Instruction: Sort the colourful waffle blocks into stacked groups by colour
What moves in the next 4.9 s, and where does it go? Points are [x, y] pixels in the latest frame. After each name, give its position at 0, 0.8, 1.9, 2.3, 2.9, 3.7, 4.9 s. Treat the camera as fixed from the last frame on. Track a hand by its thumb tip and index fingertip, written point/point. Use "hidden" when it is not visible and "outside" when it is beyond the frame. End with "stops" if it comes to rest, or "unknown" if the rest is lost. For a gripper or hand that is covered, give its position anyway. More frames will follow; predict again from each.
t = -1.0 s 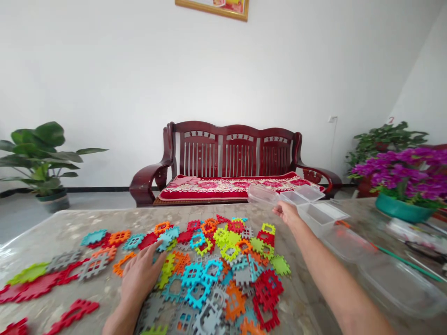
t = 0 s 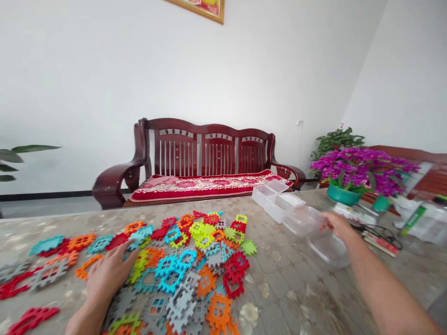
pile of colourful waffle blocks: [183, 265] [183, 265] [205, 266] [217, 267] [216, 268] [213, 261] [213, 261]
left hand: [135, 246]/[130, 241] [145, 247]/[142, 239] [199, 240]/[199, 233] [231, 221]/[231, 216] outside/[243, 311] [159, 236]/[164, 232] [75, 242]/[65, 240]
right hand: [322, 210]/[324, 214] [249, 233]/[246, 226] [231, 239]/[223, 231] [241, 227]/[236, 222] [249, 220]/[244, 220] [254, 219]/[251, 219] [251, 221]/[251, 221]

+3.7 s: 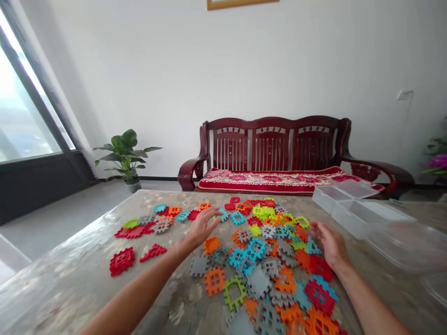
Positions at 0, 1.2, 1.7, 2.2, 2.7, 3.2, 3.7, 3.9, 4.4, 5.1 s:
pile of colourful waffle blocks: [267, 256] [267, 256] [265, 253] [266, 253] [263, 254] [260, 254] [258, 252] [256, 252] [258, 245] [254, 241]
left hand: [221, 218]/[224, 216] [172, 210]/[167, 207] [202, 222]/[207, 215] [147, 225]/[149, 219] [195, 219]/[200, 218] [204, 226]/[208, 222] [199, 212]/[203, 208] [195, 207]/[202, 201] [245, 203]/[238, 190] [254, 214]/[252, 199]
right hand: [318, 224]/[313, 223] [313, 225]/[312, 225] [314, 226]/[313, 226] [313, 226]/[312, 226] [312, 226]/[310, 226] [311, 224]/[309, 224] [309, 223]/[306, 224] [309, 223]/[305, 224] [285, 211]/[286, 200] [260, 214]/[257, 197]

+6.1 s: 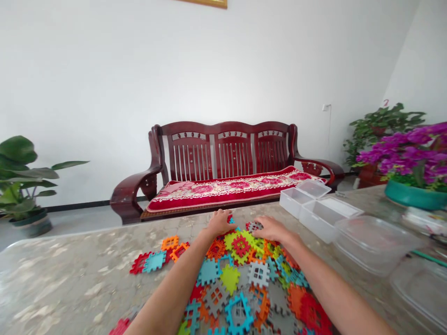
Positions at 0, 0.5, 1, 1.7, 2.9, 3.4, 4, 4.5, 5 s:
pile of colourful waffle blocks: [239, 272] [236, 274] [231, 304] [220, 319] [222, 313] [218, 294] [217, 290] [219, 298] [219, 285]
left hand: [235, 226]/[231, 214] [239, 235]/[237, 235] [213, 294]/[215, 271] outside outside/[237, 302] outside outside [201, 295]/[210, 263] outside
right hand: [253, 234]/[253, 226] [252, 239]/[248, 230] [278, 248]/[277, 234] outside/[253, 334] outside/[269, 276] outside outside [246, 275]/[244, 255] outside

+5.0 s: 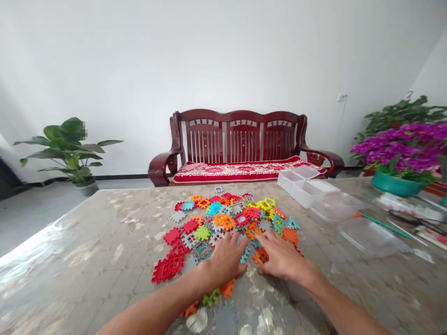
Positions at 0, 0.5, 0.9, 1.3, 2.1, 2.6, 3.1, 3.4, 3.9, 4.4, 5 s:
left hand: [244, 266]/[246, 243] [239, 243]/[244, 244] [216, 225]/[219, 211] outside/[214, 269] [217, 267]/[219, 261] [208, 276]/[227, 254] [211, 270]/[218, 257] [216, 264]/[224, 250] [218, 223]/[221, 206] [180, 228]/[177, 220] [190, 209]/[193, 216]
right hand: [263, 268]/[257, 242] [265, 250]/[257, 241] [233, 259]/[230, 222] [224, 320]/[214, 262] [231, 303]/[224, 249] [230, 290]/[225, 248] [234, 266]/[227, 242] [238, 256]/[229, 247] [238, 216]/[228, 208] [205, 253]/[200, 224] [199, 242]/[196, 224]

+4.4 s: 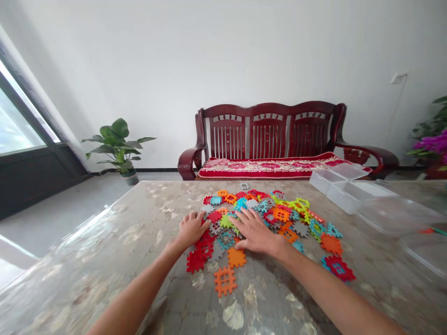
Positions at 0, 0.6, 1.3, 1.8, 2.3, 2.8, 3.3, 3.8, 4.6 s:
pile of colourful waffle blocks: [262, 223] [262, 223] [266, 222] [263, 225] [261, 224] [263, 224] [269, 220] stops
left hand: [210, 221]/[206, 213] [219, 204]/[221, 211] [239, 191]/[242, 194] [220, 226]/[215, 212] [220, 225]/[217, 216] [228, 216]/[226, 218] [241, 191]/[243, 194] [215, 258]/[222, 223] [213, 259]/[216, 243]
right hand: [235, 248]/[229, 219] [229, 237]/[225, 219] [238, 213]/[236, 197] [244, 243]/[229, 220] [236, 232]/[227, 222] [231, 224]/[227, 220] [247, 200]/[243, 197] [239, 249]/[234, 234] [240, 285]/[241, 256]

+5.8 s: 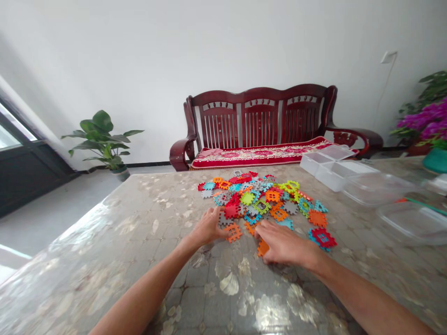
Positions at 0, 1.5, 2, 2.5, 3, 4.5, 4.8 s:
left hand: [229, 235]/[226, 212] [239, 209]/[234, 199] [215, 182]/[206, 175] [214, 190]/[210, 184] [213, 185]/[207, 182] [227, 200]/[224, 194] [230, 193]/[227, 189]
right hand: [268, 259]/[259, 244] [317, 232]/[307, 222] [292, 190]/[296, 179] [295, 205]/[290, 187] [298, 199]/[294, 190] unknown

